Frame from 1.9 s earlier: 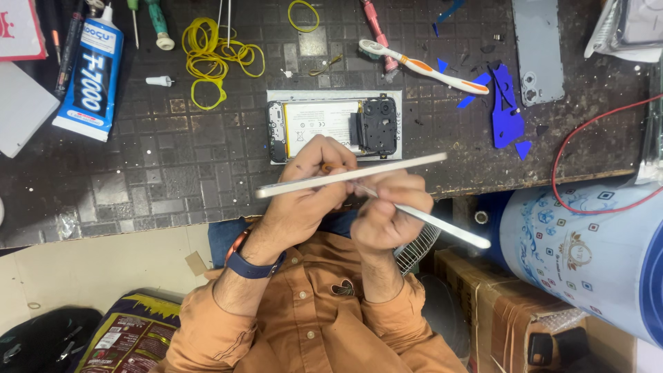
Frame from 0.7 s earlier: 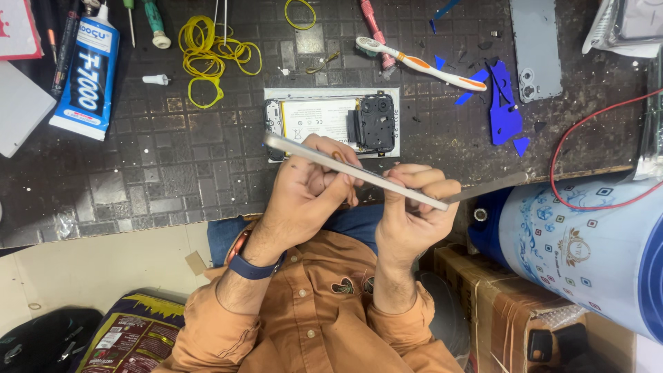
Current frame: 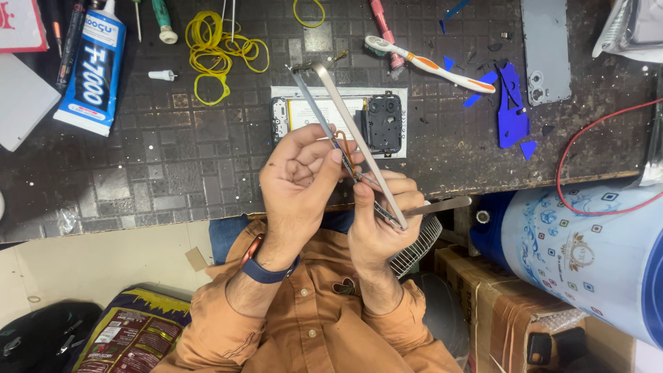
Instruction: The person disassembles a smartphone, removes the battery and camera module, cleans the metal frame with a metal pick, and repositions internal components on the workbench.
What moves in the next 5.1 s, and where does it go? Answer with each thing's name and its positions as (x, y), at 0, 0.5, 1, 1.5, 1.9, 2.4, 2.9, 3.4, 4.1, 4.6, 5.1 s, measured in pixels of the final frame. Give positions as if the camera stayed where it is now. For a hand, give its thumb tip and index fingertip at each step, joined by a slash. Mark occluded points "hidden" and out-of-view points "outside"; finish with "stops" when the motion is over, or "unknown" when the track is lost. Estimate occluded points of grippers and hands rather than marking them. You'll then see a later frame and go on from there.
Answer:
metal phone frame: (352, 147) (365, 153) (385, 167) (386, 169) (391, 169) (392, 168) (391, 169) (390, 169) (387, 169) stops
metal tweezers: (420, 210) (453, 212) (443, 161) (438, 172) (431, 187) (428, 195) (425, 199) (425, 202) (421, 203) stops
left hand: (334, 154)/(329, 129) (341, 157)/(343, 133) (352, 166)/(359, 146) (355, 169)/(360, 152) stops
right hand: (356, 184)/(380, 195) (425, 232)/(413, 216) (419, 162)/(420, 152) (401, 169)/(413, 164) (392, 180)/(408, 172) (388, 183)/(405, 175) (386, 183)/(401, 175) (386, 187)/(405, 180) (383, 183)/(401, 178) stops

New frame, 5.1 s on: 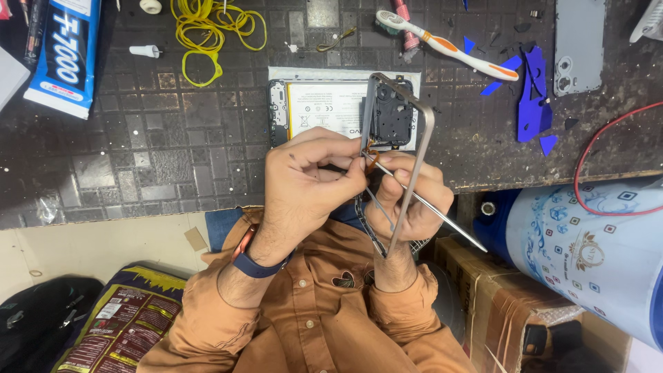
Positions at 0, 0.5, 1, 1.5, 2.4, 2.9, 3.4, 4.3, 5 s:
metal phone frame: (394, 163) (390, 161) (378, 156) (367, 152) (347, 148) (347, 150) (354, 152) (410, 126) (424, 123)
metal tweezers: (428, 205) (425, 208) (436, 200) (437, 200) (471, 192) (510, 201) (415, 257) (469, 182) (472, 174)
left hand: (362, 164)/(363, 144) (360, 162)/(363, 143) (356, 154)/(364, 133) (355, 153)/(357, 132) (351, 148)/(348, 129) (351, 149)/(346, 132) (350, 148)/(345, 134) (346, 149)/(365, 137) (340, 148)/(353, 146)
right hand: (389, 182)/(408, 174) (383, 180)/(404, 173) (399, 185)/(418, 172) (388, 184)/(408, 173) (447, 184)/(449, 171) (504, 208)/(467, 196) (363, 235)/(395, 212) (446, 181)/(428, 174) (454, 176)/(438, 169)

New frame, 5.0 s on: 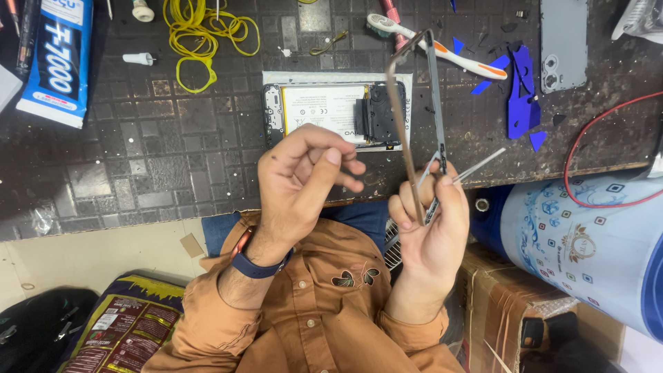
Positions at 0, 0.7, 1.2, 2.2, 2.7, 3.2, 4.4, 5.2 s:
metal phone frame: (417, 124) (374, 170) (371, 191) (352, 171) (335, 146) (360, 173) (350, 117) (337, 171)
metal tweezers: (466, 173) (478, 185) (474, 178) (461, 157) (450, 139) (497, 163) (423, 182) (436, 152)
left hand: (335, 151)/(348, 148) (305, 192)/(284, 163) (350, 224)/(336, 179) (322, 196)/(300, 147) (314, 192)/(286, 112) (330, 221)/(315, 152) (315, 150)/(324, 116) (310, 155)/(326, 132)
right hand: (448, 175)/(432, 169) (451, 188)/(430, 184) (446, 192)/(425, 191) (446, 171)/(424, 185) (435, 154)/(409, 150) (429, 182)/(467, 133) (389, 191)/(389, 188) (397, 166)/(422, 139)

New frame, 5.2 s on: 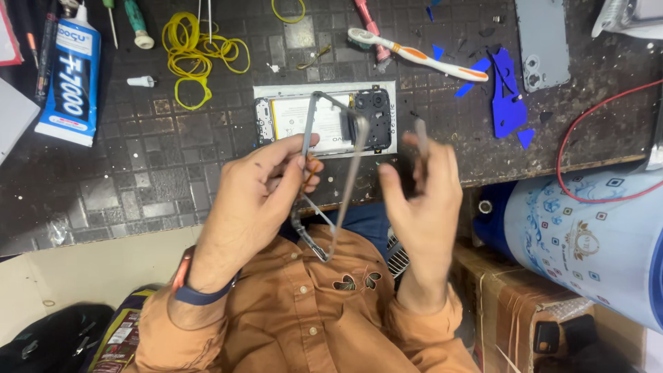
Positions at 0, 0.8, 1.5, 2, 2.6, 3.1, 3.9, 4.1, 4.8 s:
metal phone frame: (327, 174) (317, 182) (320, 169) (317, 171) stops
metal tweezers: (422, 150) (377, 93) (453, 129) (393, 165) (377, 176) (377, 183) (372, 185) stops
opened smartphone body with battery: (324, 122) (306, 90) stops
black plastic motherboard cover: (371, 119) (352, 82) (392, 81) stops
left hand: (301, 161)/(315, 138) (298, 167)/(308, 143) (317, 158)/(335, 121) (310, 156)/(317, 134) (312, 156)/(316, 137) stops
right hand: (385, 167)/(407, 140) (364, 113)/(390, 66) (447, 138)/(437, 133) (374, 161)/(384, 155) (358, 167)/(369, 165) (357, 166)/(366, 172) (354, 171)/(363, 175) stops

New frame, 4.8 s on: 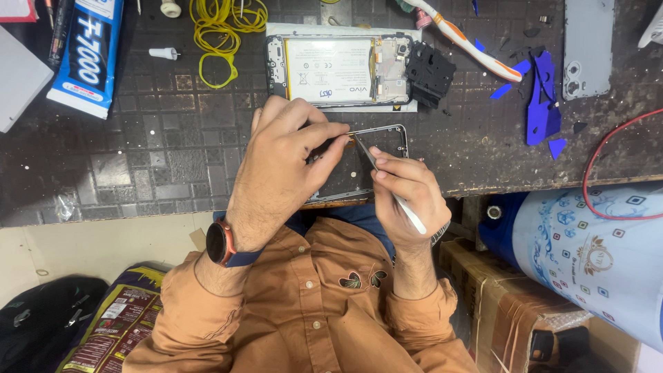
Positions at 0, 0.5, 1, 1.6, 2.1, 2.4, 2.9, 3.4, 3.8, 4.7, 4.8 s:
metal tweezers: (391, 185) (396, 188) (393, 186) (394, 185) (398, 184) (390, 183) (391, 180) (388, 180) (392, 182) (402, 183) (432, 191)
right hand: (372, 165)/(382, 175) (376, 167)/(388, 175) (375, 166)/(386, 174) (376, 164)/(386, 173) (377, 165)/(390, 174) (370, 164)/(383, 172) (371, 163)/(384, 172) (367, 162)/(381, 171) (372, 162)/(386, 172) (383, 166)/(398, 171) (409, 180)/(421, 173)

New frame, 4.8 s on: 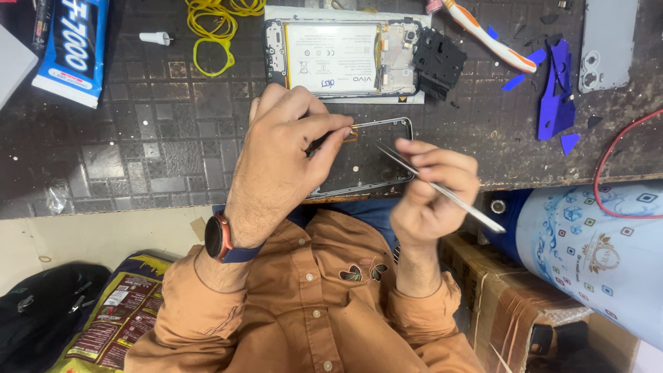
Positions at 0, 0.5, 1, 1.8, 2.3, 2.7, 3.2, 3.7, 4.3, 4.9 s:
metal phone frame: (344, 161) (342, 161) (341, 161) (339, 162) (340, 163) (339, 163) (337, 160) (328, 149) (349, 152) (288, 169)
metal tweezers: (439, 188) (403, 176) (392, 181) (393, 180) (391, 184) (392, 183) (405, 179) (430, 168) (484, 129) (473, 84)
left hand: (343, 135)/(347, 123) (338, 136)/(345, 123) (338, 137)/(345, 124) (336, 138)/(343, 124) (336, 139)/(343, 126) (337, 138)/(344, 125) (298, 142)/(329, 128) (294, 155)/(283, 112) (312, 199)/(279, 126) (254, 195)/(224, 93)
right hand: (415, 176)/(428, 168) (385, 158)/(398, 162) (373, 155)/(385, 163) (374, 156)/(388, 163) (374, 155)/(385, 163) (375, 158)/(387, 168) (388, 162)/(400, 165) (424, 162)/(431, 158) (481, 113)/(509, 101) (439, 109)/(475, 67)

